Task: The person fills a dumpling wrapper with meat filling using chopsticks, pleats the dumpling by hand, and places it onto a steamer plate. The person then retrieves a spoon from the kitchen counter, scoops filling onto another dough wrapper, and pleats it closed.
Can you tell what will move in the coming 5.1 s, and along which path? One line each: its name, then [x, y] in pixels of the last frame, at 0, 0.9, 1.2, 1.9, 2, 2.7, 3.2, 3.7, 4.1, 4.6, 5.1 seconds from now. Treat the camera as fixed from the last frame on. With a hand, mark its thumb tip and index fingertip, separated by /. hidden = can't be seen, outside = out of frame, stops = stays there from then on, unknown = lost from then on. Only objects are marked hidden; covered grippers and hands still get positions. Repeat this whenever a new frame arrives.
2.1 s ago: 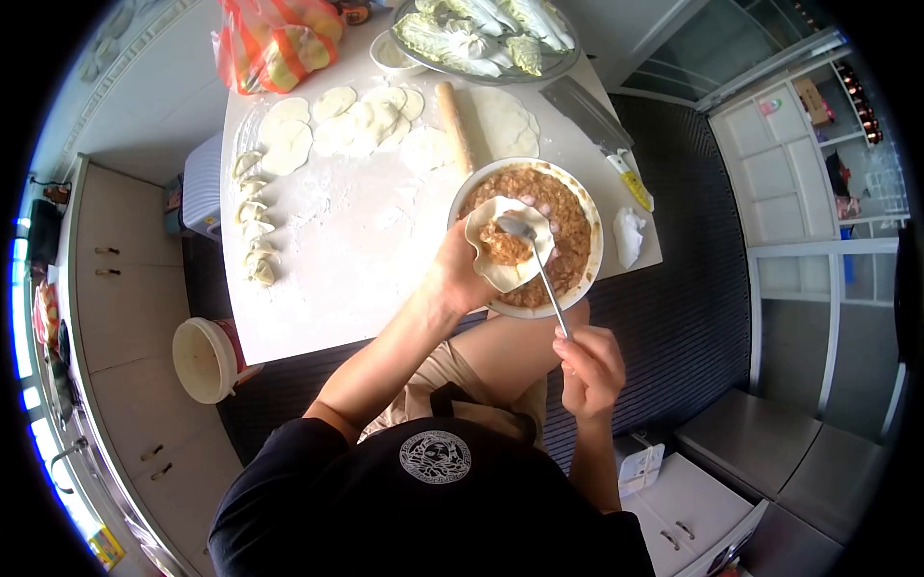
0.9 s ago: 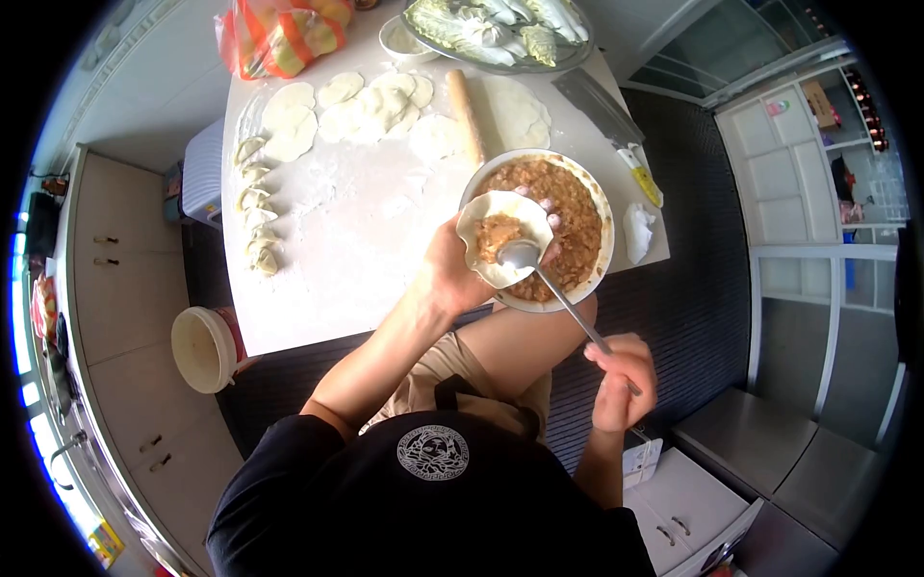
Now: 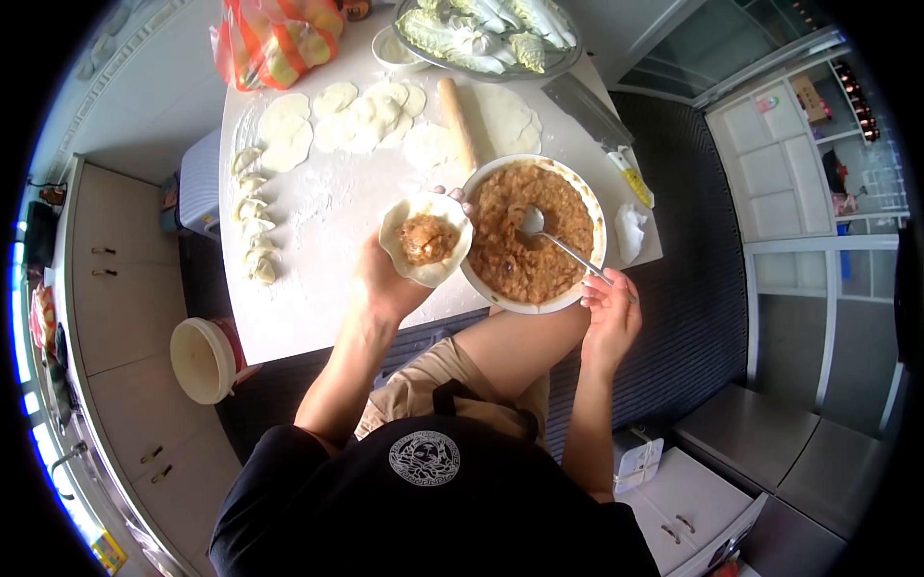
dumpling wrapper with meat filling: [426, 239] [486, 250] [484, 256] [455, 251] [449, 253] [417, 259] [314, 265] [342, 260] [355, 261] [282, 263] [270, 269]
long metal spoon: [567, 250] [542, 291] [557, 284] [561, 278] [563, 282] stops
crumpled white tissue: [630, 231] [630, 231] [630, 231] [630, 231] [630, 231] [630, 231] [631, 222] [623, 201] [614, 193] stops
left hand: [403, 212]/[442, 193] [466, 211]/[512, 198] [467, 215]/[511, 201] [431, 218]/[472, 198] [426, 219]/[469, 198] [388, 226]/[433, 198] [290, 244]/[312, 210] [317, 232]/[344, 204] [324, 230]/[358, 202] [251, 243]/[272, 208] [240, 250]/[259, 219]
right hand: [624, 281]/[608, 270] [599, 368]/[589, 351] [623, 344]/[612, 323] [569, 329]/[569, 313] [571, 336]/[575, 319] [511, 313]/[511, 317] [630, 233]/[639, 225] [621, 198]/[629, 208] [638, 200]/[639, 200] [380, 278]/[388, 247] [370, 262]/[373, 227]

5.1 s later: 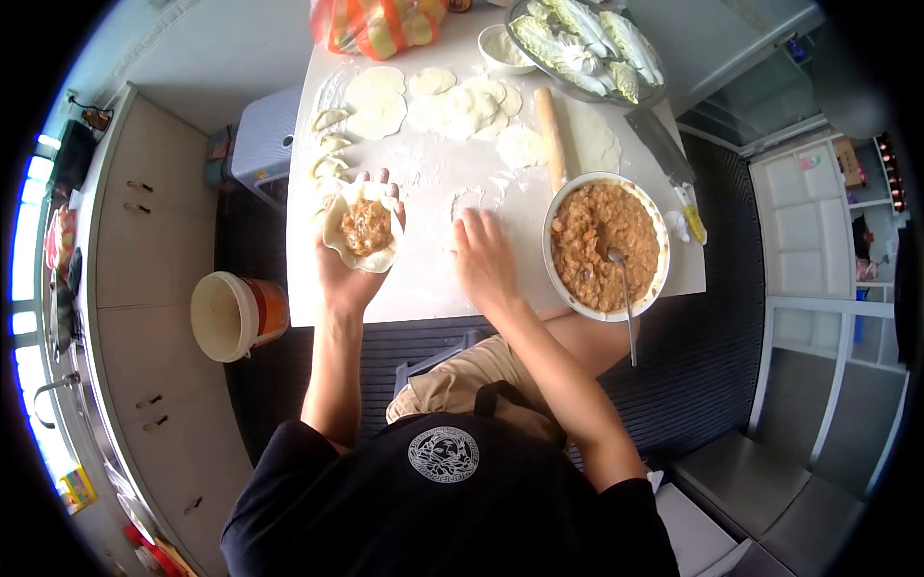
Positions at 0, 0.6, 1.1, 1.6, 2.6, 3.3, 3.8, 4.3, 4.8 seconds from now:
dumpling wrapper with meat filling: [365, 226] [366, 240] [358, 243] [358, 230] [377, 233] [384, 233] stops
left hand: [337, 199]/[365, 174] [335, 211]/[363, 187] [328, 216]/[357, 192] [326, 205]/[356, 182] [348, 206]/[376, 182] [357, 207]/[385, 183] [358, 208]/[386, 184] [357, 208]/[384, 186] [362, 208]/[392, 185]
right hand: [450, 245]/[460, 212] [452, 219]/[464, 226] [468, 211]/[504, 186] [442, 215]/[446, 212] [456, 202]/[467, 218] [470, 203]/[464, 213] [471, 205]/[462, 200] [478, 196]/[463, 200] [466, 220]/[472, 198]

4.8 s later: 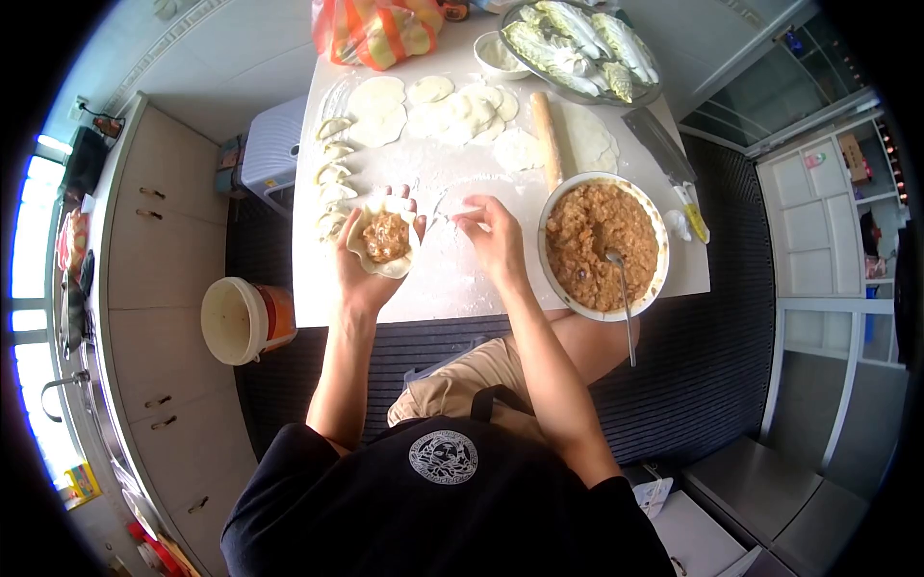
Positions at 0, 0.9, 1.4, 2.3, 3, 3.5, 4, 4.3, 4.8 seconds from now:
dumpling wrapper with meat filling: [385, 237] [433, 248] [436, 257] [444, 274] [446, 281] [454, 286] [461, 292] [467, 302] [469, 304]
left hand: [359, 211]/[387, 189] [405, 223]/[438, 196] [410, 231]/[441, 206] [419, 242]/[454, 222] [423, 251]/[459, 232] [436, 251]/[479, 243] [445, 252]/[487, 249] [449, 260]/[501, 262] [449, 265]/[500, 268]
right hand: [462, 222]/[468, 201] [469, 275]/[481, 254] [469, 276]/[479, 258] [480, 294]/[491, 277] [480, 297]/[486, 288] [493, 297]/[504, 288] [497, 301]/[504, 296] [501, 306]/[510, 302] [508, 305]/[516, 292]

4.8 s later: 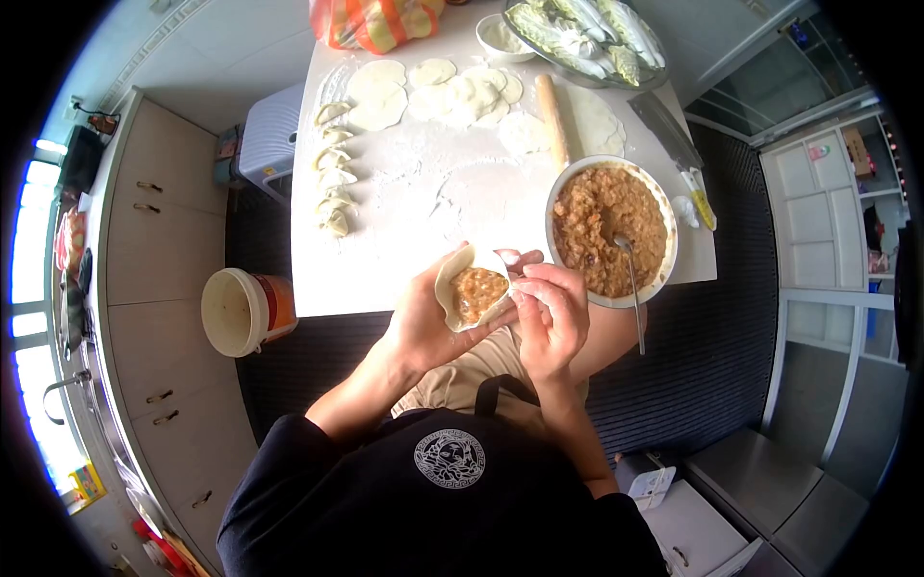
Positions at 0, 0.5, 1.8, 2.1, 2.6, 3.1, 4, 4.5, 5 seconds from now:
dumpling wrapper with meat filling: [476, 290] [481, 296] [492, 305] [496, 322] [493, 321] [496, 334] [499, 305] [496, 266] [479, 285]
left hand: [454, 249]/[509, 252] [449, 250]/[505, 263] [494, 295]/[508, 293] [494, 278]/[524, 292] [494, 270]/[534, 297] [514, 282]/[532, 322] [471, 249]/[513, 283] [407, 235]/[460, 208] [439, 254]/[496, 235]
right hand: [517, 291]/[525, 277] [515, 296]/[521, 288] [519, 316]/[528, 300] [527, 317]/[534, 304] [528, 328]/[533, 318] [526, 337]/[533, 333] [533, 311]/[537, 305] [532, 276]/[521, 263] [511, 299]/[514, 283]

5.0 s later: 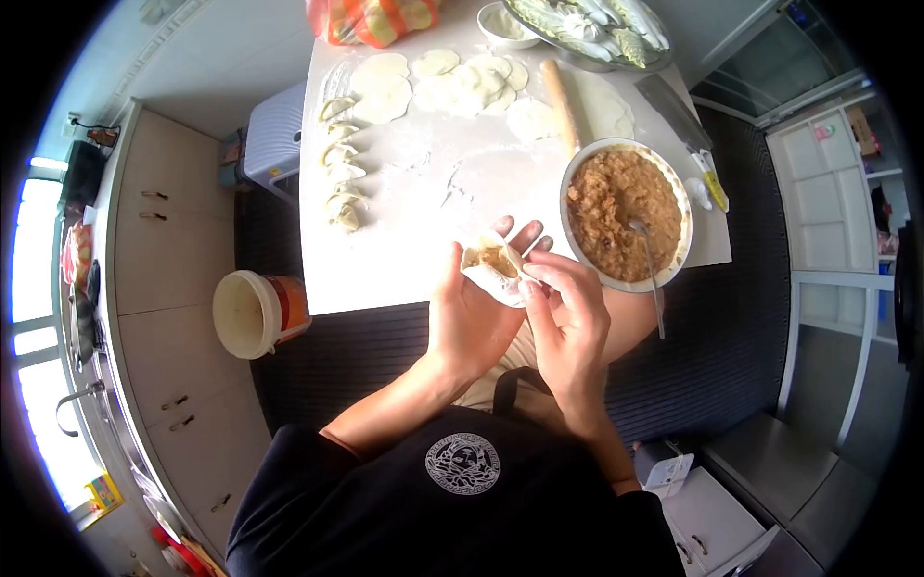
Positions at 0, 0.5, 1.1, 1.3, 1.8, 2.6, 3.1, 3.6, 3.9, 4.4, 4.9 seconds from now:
dumpling wrapper with meat filling: [497, 273] [511, 301] [516, 308] [521, 310] [519, 333] [522, 330] [524, 308] [528, 317] [529, 326] stops
left hand: [454, 242]/[512, 221] [493, 258]/[539, 279] [504, 268]/[555, 268] [513, 275]/[562, 274] [536, 310]/[572, 299] [524, 300]/[559, 297] [499, 272]/[548, 281] [516, 287]/[556, 289] [527, 306]/[560, 292] [521, 290]/[555, 300] [525, 295]/[559, 302]
right hand: [531, 286]/[533, 269] [542, 307]/[544, 297] [549, 315]/[556, 290] [550, 319]/[554, 305] [541, 334]/[547, 326] [544, 335]/[551, 321] [547, 322]/[551, 312] [552, 326]/[557, 315] [551, 333]/[555, 324] [556, 335]/[560, 329] [558, 332]/[563, 319]

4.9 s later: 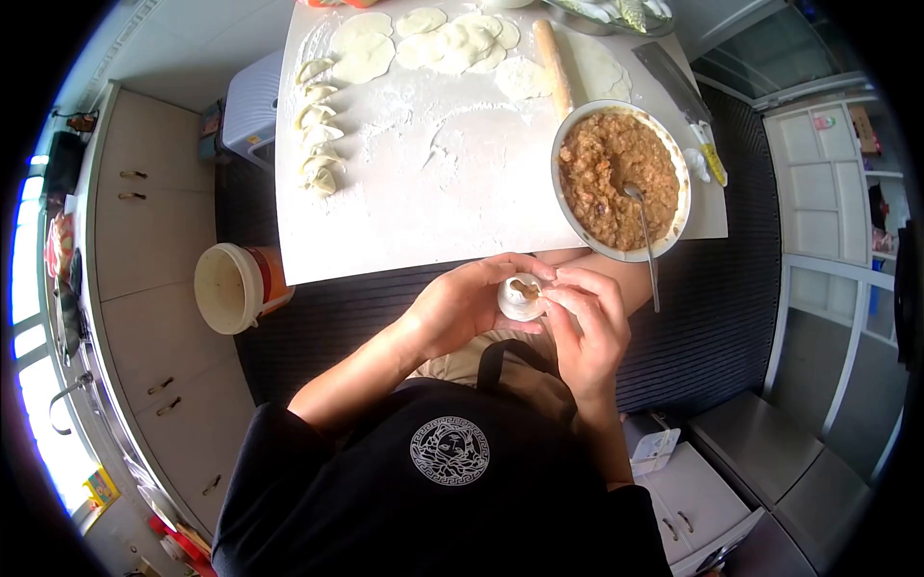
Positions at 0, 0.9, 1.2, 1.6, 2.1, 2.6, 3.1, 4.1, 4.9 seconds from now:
left hand: [512, 261]/[550, 269] [504, 248]/[544, 272] [492, 248]/[543, 255] [506, 250]/[542, 256] [519, 265]/[549, 265] [512, 257]/[553, 263] [506, 240]/[547, 278] [512, 234]/[540, 285] [490, 247]/[539, 254]
right hand: [549, 302]/[554, 288] [553, 297]/[562, 290] [539, 293]/[549, 280] [542, 295]/[546, 283] [541, 302]/[544, 293] [541, 298]/[552, 287] [533, 311]/[540, 304] [534, 311]/[543, 293] [534, 298]/[540, 285]

